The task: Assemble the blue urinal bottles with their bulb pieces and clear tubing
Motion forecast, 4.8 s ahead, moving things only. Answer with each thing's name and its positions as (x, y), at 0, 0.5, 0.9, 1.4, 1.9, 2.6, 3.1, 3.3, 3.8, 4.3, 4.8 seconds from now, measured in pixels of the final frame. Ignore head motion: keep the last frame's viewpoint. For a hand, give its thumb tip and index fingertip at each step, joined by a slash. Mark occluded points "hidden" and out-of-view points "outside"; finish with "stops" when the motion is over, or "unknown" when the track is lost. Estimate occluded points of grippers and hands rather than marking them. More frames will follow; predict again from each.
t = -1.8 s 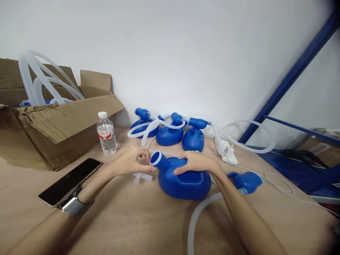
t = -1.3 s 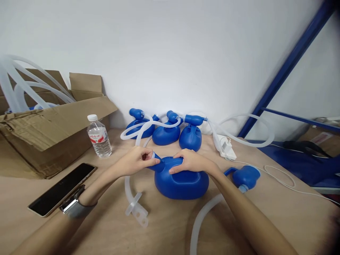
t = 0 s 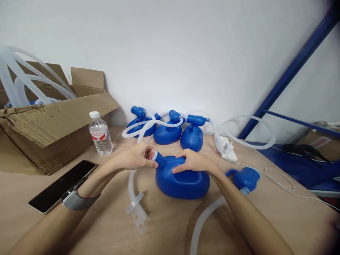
left hand: (160, 167)/(151, 160) (159, 166)/(150, 159) (158, 168)/(150, 160) (157, 170)/(151, 162) (152, 166)/(150, 165) (150, 166)/(149, 164) (149, 167)/(149, 164) (147, 169)/(148, 165) (145, 170)/(148, 167) stops

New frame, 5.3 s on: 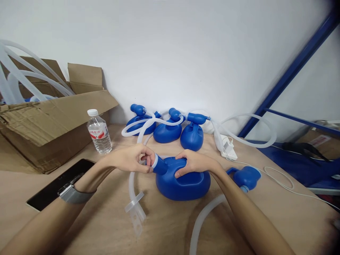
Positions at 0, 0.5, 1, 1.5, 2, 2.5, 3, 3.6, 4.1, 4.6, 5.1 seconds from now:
blue urinal bottle: (183, 181) (183, 180) (185, 175) (193, 169) (196, 169) stops
white plastic ring: (155, 162) (154, 160) (133, 163) (149, 166) (162, 177) stops
blue bulb piece with handle: (246, 178) (246, 178) (246, 178) (246, 178) (247, 181) (285, 153) (134, 171) (142, 166) (151, 177) (154, 174) (155, 174)
white plastic ring: hidden hidden hidden hidden hidden hidden hidden (138, 160) (141, 175) (144, 168) (137, 168)
translucent lid with strap: hidden hidden hidden hidden hidden (281, 124) (130, 154) (137, 158) (134, 164) (141, 163) (141, 163)
long clear tubing with end cap: (199, 222) (199, 222) (199, 222) (199, 222) (199, 222) hidden (206, 247) (207, 243) (220, 244) (221, 239) (219, 233)
left hand: (149, 171)/(148, 170) (148, 169)/(147, 166) (144, 159)/(140, 155) (148, 169)/(151, 169) (152, 175)/(154, 173) (143, 160)/(145, 160) (130, 161)/(133, 146) (136, 165)/(142, 150) (124, 165)/(136, 160) (144, 174)/(143, 178) (143, 169)/(131, 176)
right hand: (174, 177)/(181, 170) (175, 178)/(186, 168) (175, 172)/(185, 164) (189, 142)/(185, 145) (246, 164)/(246, 166) (263, 153)/(317, 124) (149, 177)/(132, 146) (144, 171)/(137, 145) (151, 187)/(135, 155) (153, 183)/(141, 151) (155, 185)/(143, 153)

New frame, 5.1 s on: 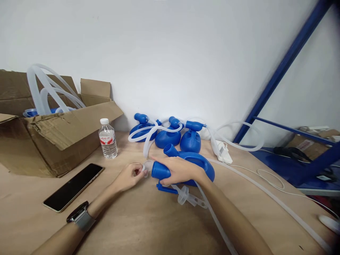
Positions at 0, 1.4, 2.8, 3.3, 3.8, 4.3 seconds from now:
blue bulb piece with handle: (162, 171) (140, 162) (137, 160) (135, 158) (137, 161) (139, 160)
white plastic ring: (144, 170) (148, 179) stops
long clear tubing with end cap: (218, 224) (187, 208) (183, 204) (189, 201) (179, 206) (188, 207)
left hand: (149, 171)/(138, 178) (135, 154)/(137, 155) (131, 152)/(132, 156) (128, 150)/(129, 155) (134, 154)/(131, 153) (135, 158)/(126, 145)
right hand: (161, 184)/(149, 156) (158, 164)/(158, 174) (149, 162)/(149, 172) (149, 157)/(148, 168) (158, 154)/(154, 150) (155, 160)/(153, 159)

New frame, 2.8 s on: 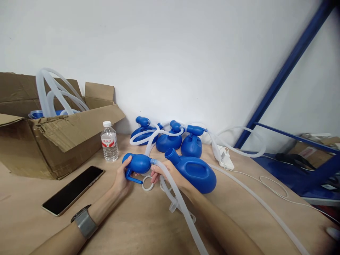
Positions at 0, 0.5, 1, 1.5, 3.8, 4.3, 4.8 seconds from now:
blue urinal bottle: (195, 174) (195, 174) (195, 174) (195, 174) (195, 174) (205, 173) (198, 174)
white plastic ring: (166, 185) (166, 185) (166, 185) (166, 185) (168, 185) (170, 177) (165, 157)
blue bulb piece with handle: (139, 164) (136, 161) (139, 164) (140, 164) (146, 197) stops
long clear tubing with end cap: (184, 210) (190, 208) (180, 212) (189, 214) (221, 215) stops
left hand: (133, 155)/(133, 159) (130, 153)/(130, 158) (135, 158)/(132, 156) (136, 161)/(127, 148) (163, 193)/(165, 192) (170, 176)/(167, 176) (165, 152)/(171, 151)
right hand: (150, 166)/(150, 176) (150, 161)/(149, 172) (159, 158)/(155, 153) (156, 164)/(154, 163) (192, 148)/(191, 146) (189, 161)/(183, 154) (188, 165)/(180, 157)

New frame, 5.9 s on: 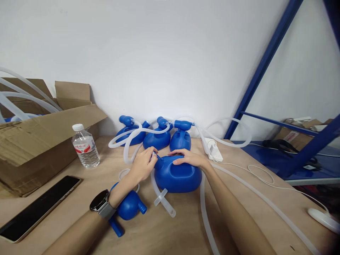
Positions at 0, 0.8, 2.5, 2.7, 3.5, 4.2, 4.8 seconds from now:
blue urinal bottle: (177, 174) (178, 173) (162, 178) stops
white plastic ring: (153, 155) (152, 158) (141, 151) stops
blue bulb piece with handle: (127, 204) (127, 204) (89, 194) (98, 163) (138, 143) (149, 142) (152, 145)
white plastic ring: (136, 187) (136, 187) hidden (135, 191) (166, 136) (174, 137) (175, 139)
left hand: (156, 154)/(158, 154) (163, 162)/(163, 148) (76, 202)/(103, 167) (86, 167)/(96, 142) (124, 157)/(129, 130) (144, 160)/(146, 129) (150, 163)/(151, 131)

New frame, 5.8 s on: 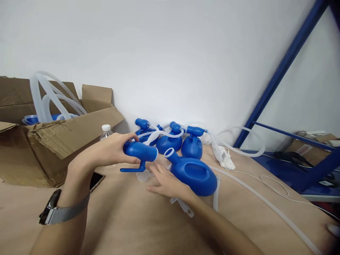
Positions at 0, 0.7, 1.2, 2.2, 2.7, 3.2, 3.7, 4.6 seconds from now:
blue bulb piece with handle: (141, 151) (149, 136) (161, 135) (169, 138) (192, 161) (200, 169) (175, 138) (167, 130)
white plastic ring: (157, 154) (169, 133) (182, 132) hidden hidden hidden hidden hidden
translucent lid with strap: (142, 176) (173, 130) (189, 128) (193, 132) (221, 156) (237, 165) (202, 129) (186, 119)
left hand: (142, 161)/(140, 144) (150, 144)/(145, 128) (163, 144)/(154, 128) (171, 151)/(162, 129) (189, 175)/(190, 150) (195, 188)/(197, 157) (178, 153)/(167, 128) (173, 139)/(159, 125)
right hand: (147, 187)/(146, 165) (177, 149)/(173, 136) (181, 145)/(182, 136) (194, 141)/(195, 128) (223, 132)/(206, 129) (239, 143)/(203, 130) (211, 133)/(205, 124) (202, 142)/(196, 137)

